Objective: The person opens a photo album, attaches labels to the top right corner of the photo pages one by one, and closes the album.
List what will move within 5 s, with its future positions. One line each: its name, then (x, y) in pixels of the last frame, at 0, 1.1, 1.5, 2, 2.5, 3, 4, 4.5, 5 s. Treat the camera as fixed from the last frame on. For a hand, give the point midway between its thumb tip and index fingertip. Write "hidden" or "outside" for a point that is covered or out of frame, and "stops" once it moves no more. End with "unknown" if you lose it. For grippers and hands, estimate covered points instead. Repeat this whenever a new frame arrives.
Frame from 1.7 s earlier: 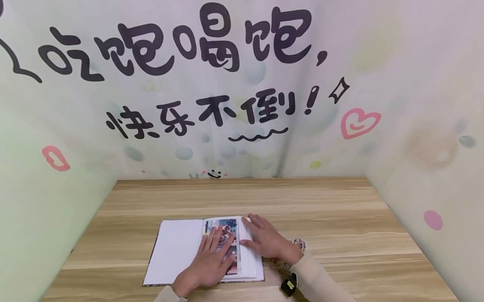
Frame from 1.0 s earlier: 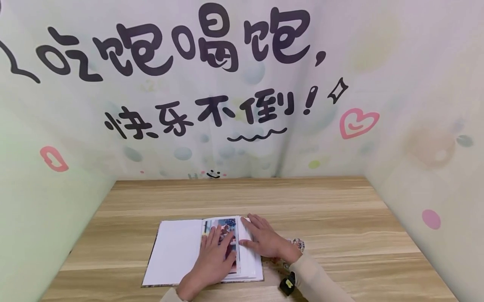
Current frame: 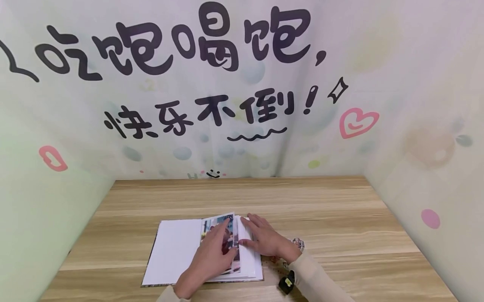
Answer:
left hand: (231, 232) (197, 217) (188, 215) (181, 211) (171, 214) (164, 219) (162, 224) (163, 225) (176, 234)

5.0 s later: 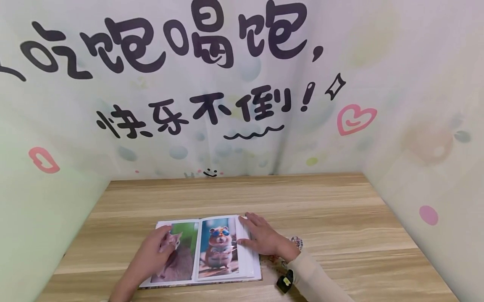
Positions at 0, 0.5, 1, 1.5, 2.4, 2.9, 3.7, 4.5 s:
clear sticker sheet: (282, 260) (282, 260) (282, 260) (282, 260) (283, 255) (283, 254) (281, 250) (283, 247)
left hand: (173, 235) (183, 245) stops

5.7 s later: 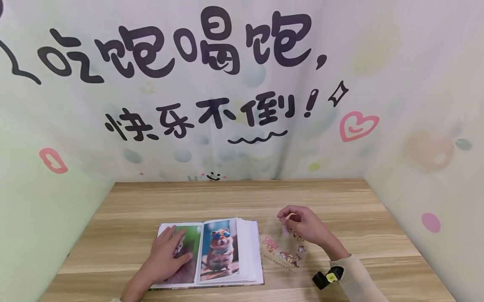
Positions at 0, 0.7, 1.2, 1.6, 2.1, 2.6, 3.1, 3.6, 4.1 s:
clear sticker sheet: (285, 243) (270, 255) (257, 265) (254, 267) (251, 264) (249, 260) stops
left hand: (189, 243) (231, 234) (247, 233) (248, 236) (247, 235) stops
right hand: (279, 221) (261, 230) (250, 237) (249, 240) (248, 238) (253, 235) (251, 240) stops

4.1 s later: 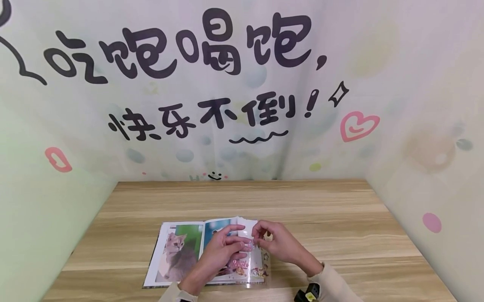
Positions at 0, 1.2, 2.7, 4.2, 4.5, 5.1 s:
clear sticker sheet: (249, 259) (246, 259) (248, 253) (283, 255) stops
small pink sticker: hidden (253, 246) (258, 234) (264, 226) stops
left hand: (244, 233) (243, 236) (238, 234) (264, 235) (264, 234) (255, 227)
right hand: (253, 239) (255, 244) (262, 231) (269, 224) stops

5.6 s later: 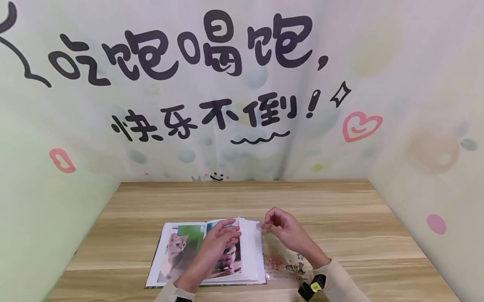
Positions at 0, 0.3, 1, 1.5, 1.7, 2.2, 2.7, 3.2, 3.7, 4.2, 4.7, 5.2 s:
small pink sticker: (259, 226) (257, 227) (244, 229) (232, 227) (228, 227) (217, 226) (204, 225) (198, 226) stops
left hand: (235, 225) (224, 224) (198, 230) (189, 236) (189, 236) (193, 241) unknown
right hand: (264, 225) (261, 226) (247, 226) (235, 224) (232, 223) (220, 222) (207, 221) (201, 223) stops

